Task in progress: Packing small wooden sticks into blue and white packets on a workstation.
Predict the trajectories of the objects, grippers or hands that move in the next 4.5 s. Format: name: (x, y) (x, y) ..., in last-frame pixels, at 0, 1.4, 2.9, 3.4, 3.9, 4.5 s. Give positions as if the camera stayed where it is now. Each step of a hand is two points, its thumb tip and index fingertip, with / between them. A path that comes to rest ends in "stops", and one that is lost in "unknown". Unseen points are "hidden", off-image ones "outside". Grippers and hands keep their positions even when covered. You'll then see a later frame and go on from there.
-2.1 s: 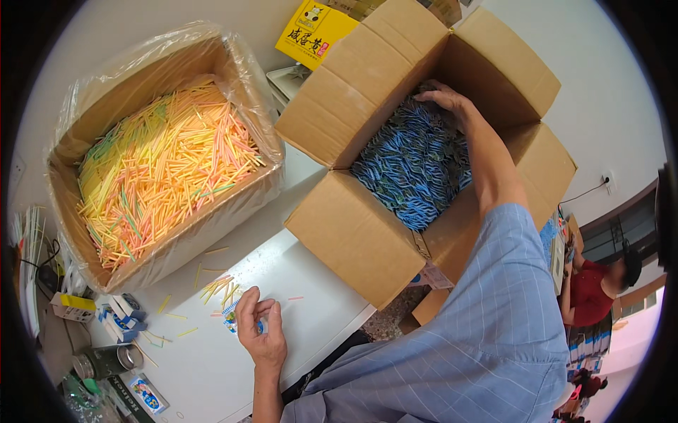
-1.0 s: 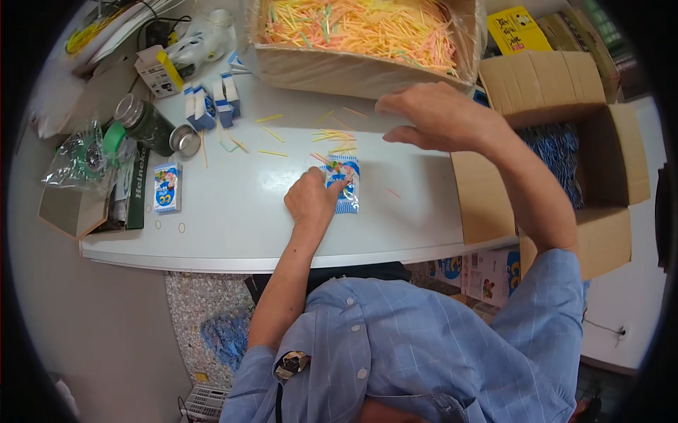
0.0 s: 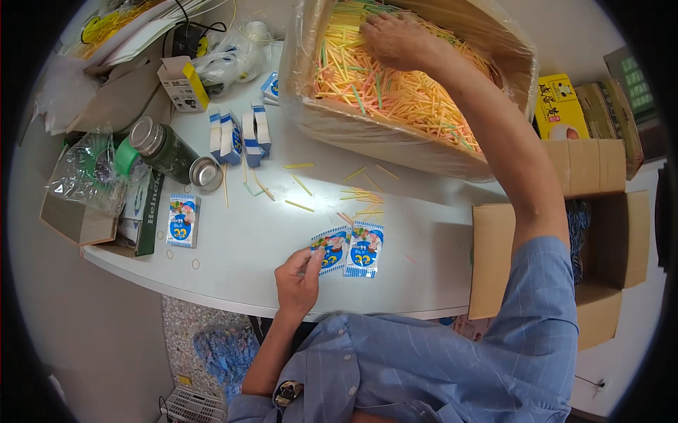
blue and white packet: (331, 250) (316, 198) (303, 261) (319, 274) (318, 268) (303, 260)
bundle of colored sticks: hidden (312, 238) (340, 205) (330, 232) (328, 233) (303, 241)
left hand: (320, 253)/(324, 252) (306, 191)/(307, 199) (300, 249)/(306, 258) (317, 263)/(325, 263) (316, 259)/(320, 253) (302, 252)/(300, 241)
right hand: (371, 45)/(371, 31) (288, 222)/(291, 232) (349, 184)/(334, 189) (335, 213)/(321, 214) (323, 223)/(314, 228) (326, 238)/(313, 218)

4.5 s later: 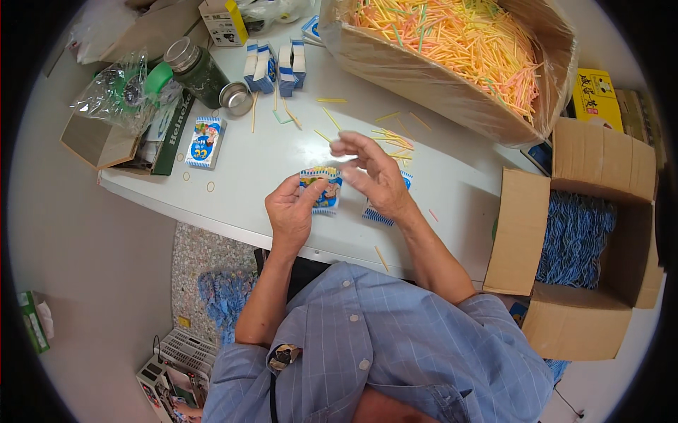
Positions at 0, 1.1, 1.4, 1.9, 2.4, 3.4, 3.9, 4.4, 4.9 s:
blue and white packet: (321, 191) (246, 169) stops
blue and white packet: (383, 204) (383, 204) (383, 204) (392, 193) (384, 196) (364, 183) (361, 183) (317, 163) (276, 155)
bundle of yellow sticks: hidden hidden hidden hidden hidden hidden hidden outside (360, 93)
single orange stick: (382, 259) (382, 259) (402, 240) (430, 209) hidden hidden hidden hidden hidden
left hand: (321, 182)/(321, 172) (242, 168)/(223, 158) (327, 197)/(316, 191) (388, 193)/(365, 183) (365, 192)/(357, 189) (352, 185)/(349, 183) (351, 186)/(349, 185) (307, 160)/(315, 159) (264, 151)/(273, 137)
right hand: (348, 167)/(337, 146) (400, 166)/(396, 169) (383, 256)/(389, 254) (420, 215)/(420, 214) (429, 139)/(433, 131) outside outside outside/(426, 1) (353, 87)/(336, 94)

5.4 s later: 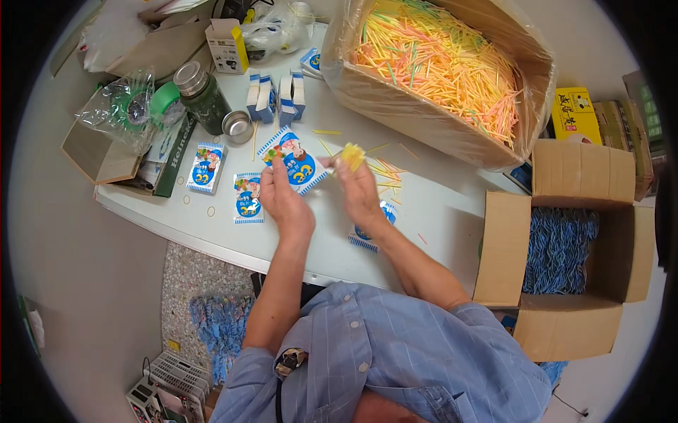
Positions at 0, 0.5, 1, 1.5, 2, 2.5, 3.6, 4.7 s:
blue and white packet: (293, 162) (292, 192) (328, 216) (336, 227) (339, 227) (338, 219) (330, 207) (269, 197)
bundle of yellow sticks: (352, 159) (349, 148) (369, 153) (360, 176) (358, 179) (355, 180) (333, 186) hidden
left hand: (271, 162)/(282, 157) (290, 186)/(295, 188) (323, 211)/(330, 216) (332, 216)/(341, 220) (336, 219)/(346, 220) (335, 215)/(340, 212) (335, 204)/(328, 190) (274, 204)/(267, 196)
right hand: (339, 162)/(326, 160) (342, 153)/(337, 150) (369, 147)/(351, 148) (356, 178)/(338, 182) (358, 180)/(340, 186) (349, 182)/(332, 186) (360, 171)/(329, 165) (383, 165)/(376, 162)

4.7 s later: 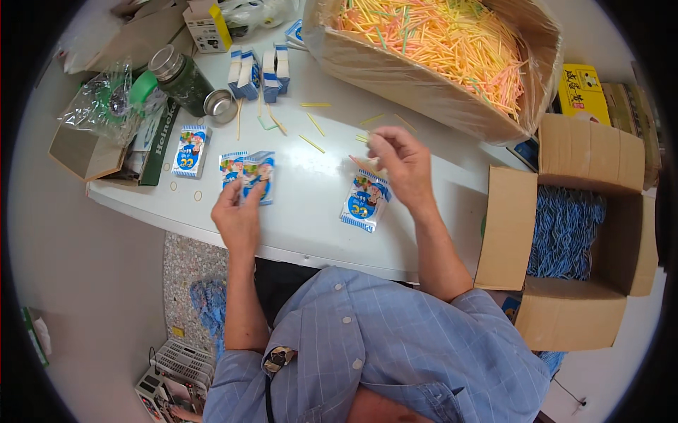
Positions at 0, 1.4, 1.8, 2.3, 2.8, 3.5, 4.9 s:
blue and white packet: (255, 178) (242, 182) stops
blue and white packet: (366, 200) (367, 186) (321, 180) outside (283, 72) (269, 136) (302, 180)
bundle of yellow sticks: hidden hidden hidden outside (309, 130) (331, 151) (342, 158)
left hand: (262, 185)/(254, 177) (351, 198)/(350, 193) (317, 197)/(317, 194) (255, 6)/(275, 2) (264, 68)/(284, 58) (261, 131)/(270, 124) (301, 174)/(301, 171)
right hand: (375, 139)/(369, 136) outside outside outside/(391, 6) (304, 125)/(294, 139) (324, 153)/(319, 144) (334, 154)/(322, 155)

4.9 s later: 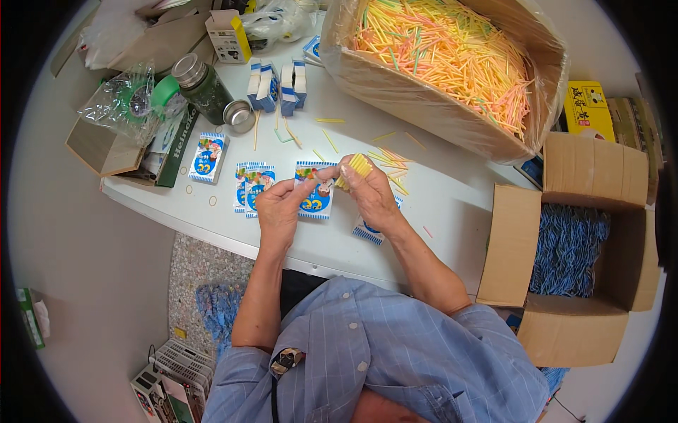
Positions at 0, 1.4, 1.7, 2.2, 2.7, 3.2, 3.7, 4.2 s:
blue and white packet: (315, 190) (338, 203) (326, 197) (306, 191) (272, 189) stops
blue and white packet: (372, 226) (372, 226) (372, 226) (372, 226) (383, 213) (378, 210) (359, 187) (264, 42)
bundle of yellow sticks: (354, 171) hidden (329, 182) hidden hidden hidden hidden hidden
left hand: (314, 185)/(314, 182) (344, 201)/(334, 176) (330, 200)/(316, 175) (311, 201)/(301, 183) (378, 220)/(355, 208) (369, 210)/(359, 211) (349, 209)/(348, 206) (261, 67)/(285, 66)
right hand: (346, 167)/(334, 168) (337, 166)/(317, 166) (347, 188)/(341, 172) (333, 187)/(325, 181) (428, 145)/(426, 141) outside outside (393, 38)/(391, 58)

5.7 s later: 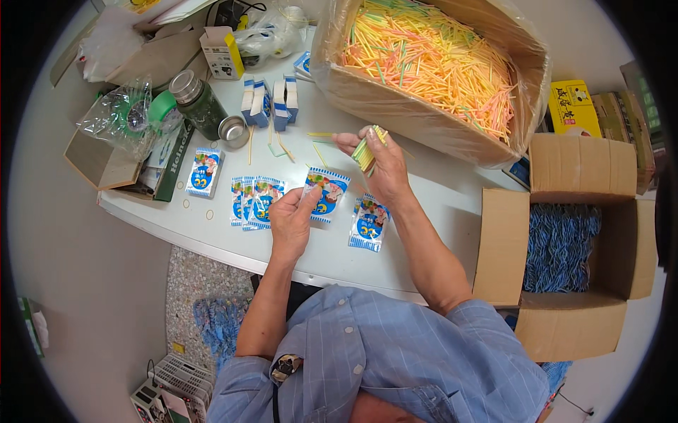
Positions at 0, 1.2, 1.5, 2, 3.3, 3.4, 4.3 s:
blue and white packet: (325, 195) (344, 204) (348, 210) (352, 212) (354, 214) (354, 214) (354, 202)
bundle of yellow and green sticks: (369, 149) (381, 158) (384, 158) (386, 162) (371, 180) (372, 178) (359, 178)
left hand: (316, 190)/(321, 190) (336, 198)/(339, 196) (335, 202)/(341, 204) (345, 203)/(351, 207) (344, 206)/(346, 199) (342, 205)/(344, 199) (354, 203)/(347, 186)
right hand: (371, 132)/(358, 134) (393, 138)/(373, 141) (397, 139)/(378, 140) (399, 142)/(378, 142) (377, 167)/(360, 171) (377, 166)/(361, 170) (374, 159)/(350, 162)

